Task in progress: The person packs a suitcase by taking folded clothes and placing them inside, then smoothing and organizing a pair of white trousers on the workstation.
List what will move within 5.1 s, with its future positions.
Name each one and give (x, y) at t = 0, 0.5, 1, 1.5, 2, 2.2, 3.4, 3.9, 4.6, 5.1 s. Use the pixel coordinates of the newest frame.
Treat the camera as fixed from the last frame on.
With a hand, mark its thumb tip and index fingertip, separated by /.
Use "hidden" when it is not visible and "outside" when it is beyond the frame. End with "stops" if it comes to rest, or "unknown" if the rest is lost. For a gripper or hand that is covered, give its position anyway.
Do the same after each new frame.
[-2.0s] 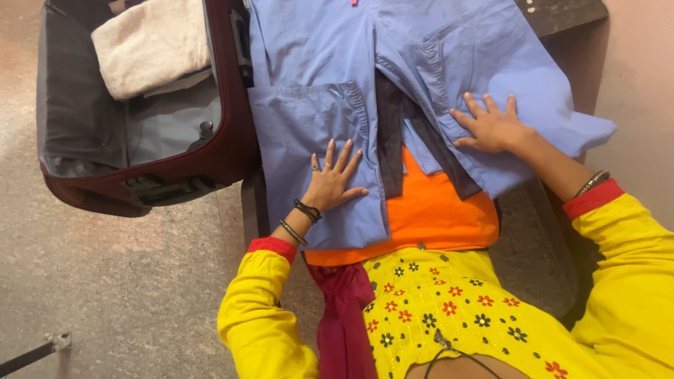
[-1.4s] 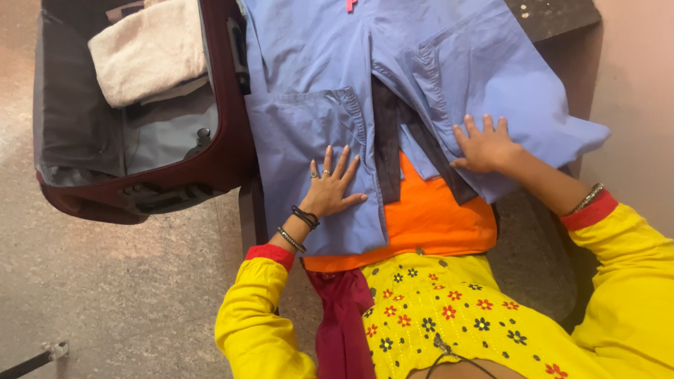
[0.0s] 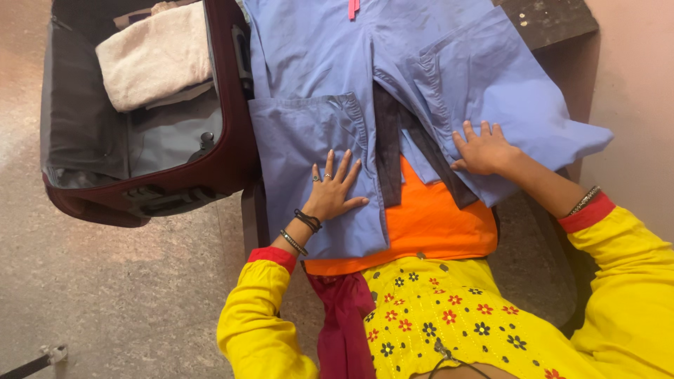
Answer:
right hand: (453, 166)/(455, 132) (469, 153)/(455, 130) (457, 149)/(453, 127) (454, 151)/(454, 129) (448, 124)/(444, 105) (439, 115)/(434, 92) (489, 134)/(492, 103) (493, 173)/(481, 130) (493, 173)/(478, 129) (460, 174)/(447, 144)

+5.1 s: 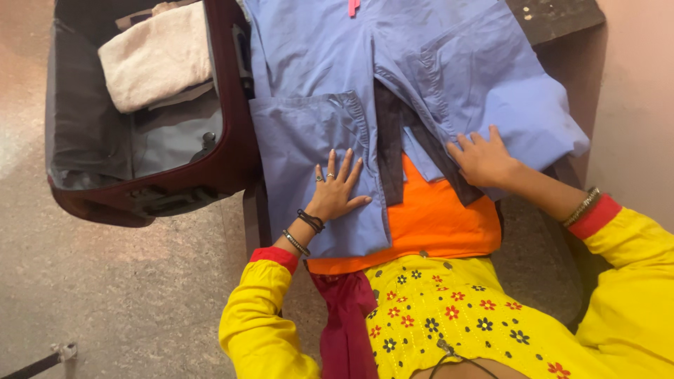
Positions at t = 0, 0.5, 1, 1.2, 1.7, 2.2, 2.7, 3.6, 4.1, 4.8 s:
right hand: (463, 173)/(450, 143) (453, 150)/(436, 126) (435, 158)/(440, 144) (441, 121)/(439, 103) (444, 115)/(422, 92) (419, 145)/(401, 115) (505, 113)/(519, 101) (591, 109)/(586, 119) (540, 126)/(547, 101) (515, 220)/(492, 207)

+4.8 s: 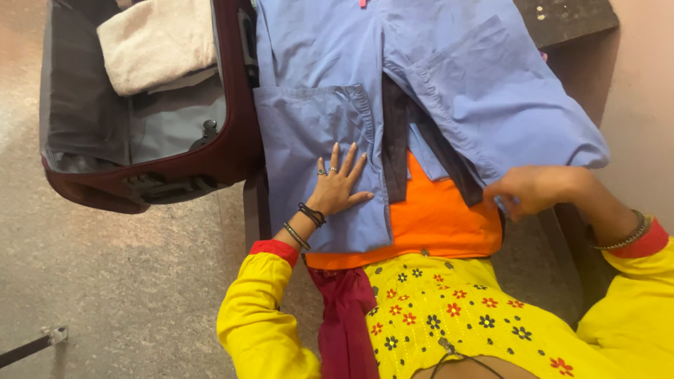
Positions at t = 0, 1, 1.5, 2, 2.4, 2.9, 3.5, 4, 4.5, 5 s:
right hand: (515, 221)/(492, 208) (458, 158)/(456, 129) (462, 137)/(463, 104) (463, 145)/(462, 116) (468, 149)/(465, 125) (462, 147)/(456, 118) (463, 150)/(458, 122) (489, 76)/(488, 49) (498, 50)/(499, 24) (466, 106)/(473, 64)

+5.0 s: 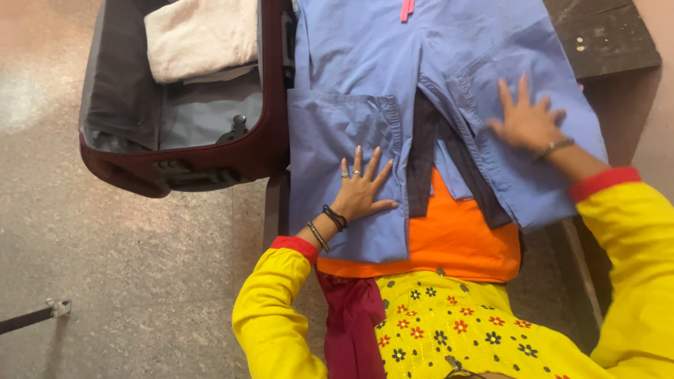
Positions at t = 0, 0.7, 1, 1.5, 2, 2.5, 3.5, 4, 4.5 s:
cream-white trousers: (202, 37) (202, 37) (202, 37) (202, 37) (202, 37) (206, 13) (118, 44) (130, 53) outside
left hand: (397, 206)/(390, 162) (427, 290)/(420, 268) (387, 173)/(386, 147) (248, 40)/(238, 36) (272, 81)/(252, 35) (234, 27)/(221, 25) (78, 71)/(94, 62) (85, 82)/(102, 56) outside
right hand: (491, 125)/(503, 84) (470, 235)/(468, 217) (407, 192)/(398, 173) (333, 177)/(320, 147) (332, 182)/(319, 154) (332, 182)/(320, 154) (332, 179)/(321, 154) (329, 181)/(316, 157) (436, 44)/(396, 50)

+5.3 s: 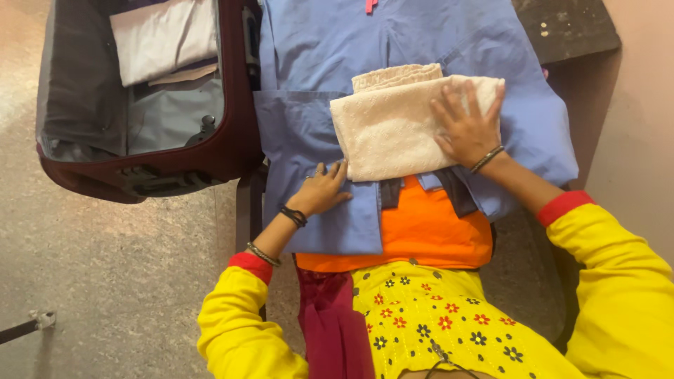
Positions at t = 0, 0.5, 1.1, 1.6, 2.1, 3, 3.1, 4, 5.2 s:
cream-white trousers: (409, 124) (405, 127) (405, 123) (403, 125) (406, 135) (416, 166) (415, 167) (417, 168) (459, 76)
left hand: (349, 196)/(344, 162) (366, 186)/(373, 157) (365, 192)/(369, 158) (362, 185)/(366, 154) (350, 176)/(353, 134) (389, 224)/(392, 214) (378, 217)/(387, 186) (376, 120)/(347, 94) outside
right hand: (436, 137)/(434, 101) (438, 126)/(443, 87) (450, 114)/(459, 80) (457, 114)/(462, 105) (467, 183)/(459, 185) (419, 209)/(400, 169) (419, 211)/(402, 173) (420, 214)/(408, 178) (507, 136)/(510, 125)

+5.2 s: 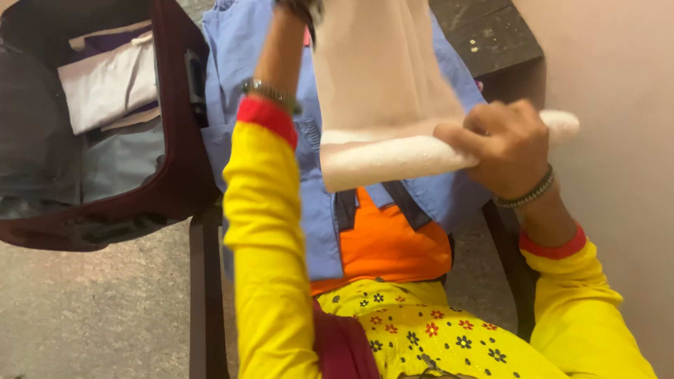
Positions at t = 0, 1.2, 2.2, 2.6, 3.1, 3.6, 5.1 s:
cream-white trousers: (390, 89) (408, 81) (414, 114) (426, 148) (432, 155) (436, 146) (429, 143)
left hand: (347, 15)/outside (382, 143)/(382, 138) (423, 211)/(434, 203) (432, 251)/(428, 244) (431, 228)/(432, 224) (401, 194)/(394, 175) (446, 241)/(463, 231)
right hand: (440, 143)/(439, 133) (410, 158)/(407, 141) (453, 172)/(437, 165) (494, 218)/(498, 202) (455, 193)/(456, 167) (454, 205)/(451, 176) (451, 202)/(443, 188)

